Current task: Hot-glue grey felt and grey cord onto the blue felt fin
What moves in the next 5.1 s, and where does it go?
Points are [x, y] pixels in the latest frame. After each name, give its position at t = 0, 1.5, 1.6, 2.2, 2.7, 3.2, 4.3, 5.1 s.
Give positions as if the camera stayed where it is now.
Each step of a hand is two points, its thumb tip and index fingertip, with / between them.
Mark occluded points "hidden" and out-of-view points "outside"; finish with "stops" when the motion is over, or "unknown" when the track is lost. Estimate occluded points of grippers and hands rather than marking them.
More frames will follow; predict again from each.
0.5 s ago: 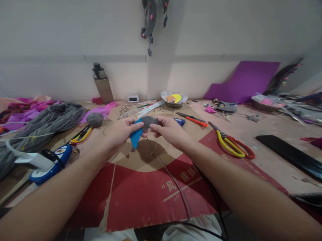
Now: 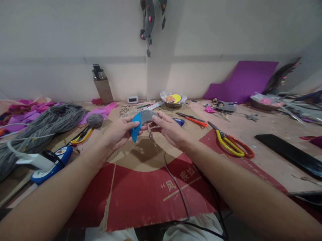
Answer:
blue felt fin with grey wrapping: [141, 120] [145, 121] [144, 123] [144, 124] [142, 139] [144, 142] stops
grey cord: [151, 135] [148, 138] [150, 140] [157, 119] [157, 147] [147, 131] stops
left hand: [141, 123]/[144, 120] [143, 123]/[144, 121] [146, 124]/[147, 122] [142, 127]/[142, 125] [146, 140]/[144, 138] [147, 129]/[147, 129] [149, 127]/[145, 132] [148, 129]/[146, 132]
right hand: [151, 117]/[149, 119] [156, 113]/[157, 111] [153, 115]/[154, 119] [160, 109]/[159, 114] [152, 136]/[149, 134] [149, 126]/[151, 126] [147, 126]/[147, 128] [151, 122]/[152, 125]

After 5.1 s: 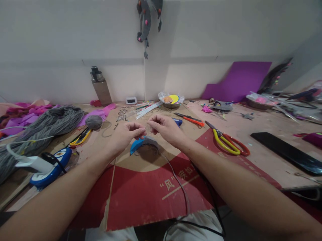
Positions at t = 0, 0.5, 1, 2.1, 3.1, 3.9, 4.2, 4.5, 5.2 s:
blue felt fin with grey wrapping: [143, 143] [143, 143] [143, 143] [143, 143] [144, 132] [142, 127] [142, 125] [136, 117] [137, 118]
grey cord: [146, 131] [145, 133] [148, 127] [145, 133] [144, 141] stops
blue hot glue gun: [178, 123] [178, 123] [178, 123] [178, 123] [178, 123] [178, 123] [178, 123] [178, 123] [175, 108]
left hand: [147, 130]/[145, 133] [147, 132]/[143, 132] [144, 123]/[147, 128] [136, 124]/[137, 126] [139, 135]/[138, 133] [143, 134]/[144, 135] [143, 131]/[142, 133] [135, 122]/[135, 123] [134, 125]/[134, 125]
right hand: [149, 123]/[150, 126] [146, 130]/[147, 133] [147, 122]/[150, 125] [142, 128]/[137, 131] [148, 137]/[149, 128] [148, 128]/[151, 120] [148, 126]/[151, 119] [172, 99]/[172, 107] [171, 116]/[173, 114]

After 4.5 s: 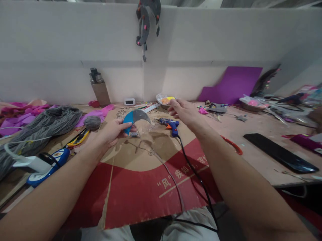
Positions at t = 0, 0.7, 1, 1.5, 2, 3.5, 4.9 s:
blue hot glue gun: [171, 125] [172, 110] [161, 109] [152, 118] [151, 120] [155, 116] [156, 115]
right hand: [169, 101]/[169, 109] [169, 118]/[170, 116] [158, 120]/[158, 116] [151, 129]/[150, 125] [152, 130]/[148, 123] [153, 127]/[150, 121] [154, 125]/[151, 119]

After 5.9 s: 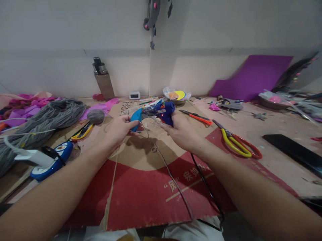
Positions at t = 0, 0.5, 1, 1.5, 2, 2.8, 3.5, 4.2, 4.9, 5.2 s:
blue felt fin with grey wrapping: [139, 116] [141, 117] [138, 115] [136, 113] [139, 112] [137, 113] [140, 119] [146, 126] stops
grey cord: [149, 139] [149, 139] [149, 139] [149, 139] [149, 139] [143, 127] [141, 126] [150, 125] stops
blue hot glue gun: [165, 109] [168, 107] [164, 111] [167, 108] [185, 114] [190, 122] stops
left hand: [140, 122]/[139, 123] [143, 122]/[140, 123] [140, 120]/[139, 121] [137, 119]/[135, 119] [137, 118]/[137, 118] [137, 120]/[138, 120] [143, 125]/[141, 124] [150, 131]/[148, 131] [151, 132]/[151, 130] [150, 133]/[150, 133]
right hand: [161, 122]/[158, 115] [163, 120]/[161, 117] [160, 123]/[158, 120] [162, 122]/[162, 120] [181, 117]/[186, 117] [144, 127]/[145, 124] [146, 125]/[146, 130] [152, 121]/[153, 123] stops

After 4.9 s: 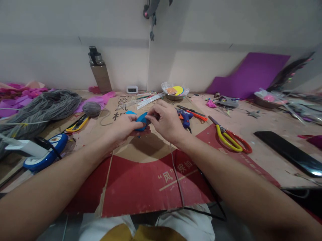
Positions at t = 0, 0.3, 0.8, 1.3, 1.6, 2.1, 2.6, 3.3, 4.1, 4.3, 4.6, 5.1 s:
blue felt fin with grey wrapping: [143, 120] [143, 121] [150, 123] [150, 124] [150, 123] [151, 122] [149, 114] [146, 113] [151, 123] [147, 120] [150, 122] [150, 123]
grey cord: [147, 117] [147, 118] [150, 116] [151, 115] [151, 114] [168, 132] [167, 131] [159, 112] [168, 139] [164, 127] [163, 122] [168, 138]
left hand: [147, 125]/[147, 124] [146, 127]/[146, 126] [146, 130]/[147, 130] [146, 130]/[148, 130] [147, 129]/[147, 130] [145, 125]/[145, 128] [145, 117]/[145, 117] [143, 118]/[143, 118] [145, 127]/[148, 125] [141, 126]/[144, 123] [144, 126]/[144, 126] [144, 128]/[146, 127]
right hand: [148, 116]/[149, 118] [148, 116]/[149, 118] [151, 113]/[151, 116] [151, 113]/[152, 116] [151, 112]/[153, 115] [151, 114]/[156, 119] [151, 119]/[153, 117] [160, 101]/[158, 109] [157, 98]/[140, 119] [149, 112]/[147, 120] [153, 112]/[157, 120] [151, 110]/[148, 119]

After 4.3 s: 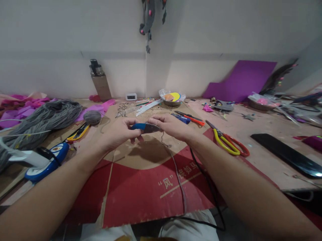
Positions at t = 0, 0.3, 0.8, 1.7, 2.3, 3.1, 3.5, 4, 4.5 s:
grey cord: [162, 134] [161, 129] [166, 144] [164, 139] [166, 143] [165, 145] [165, 145] hidden hidden
left hand: [141, 133]/[144, 130] [143, 133]/[144, 133] [144, 135]/[146, 134] [143, 135]/[145, 133] [144, 131]/[144, 128] [147, 127]/[146, 129] [147, 131]/[147, 129] [148, 137]/[147, 135] [149, 128]/[151, 132]
right hand: [148, 120]/[146, 127] [151, 120]/[156, 127] [149, 118]/[147, 126] [148, 120]/[152, 124] [149, 118]/[154, 122] [148, 117]/[151, 123] [148, 116]/[150, 122] [145, 120]/[149, 126] [145, 120]/[149, 127]

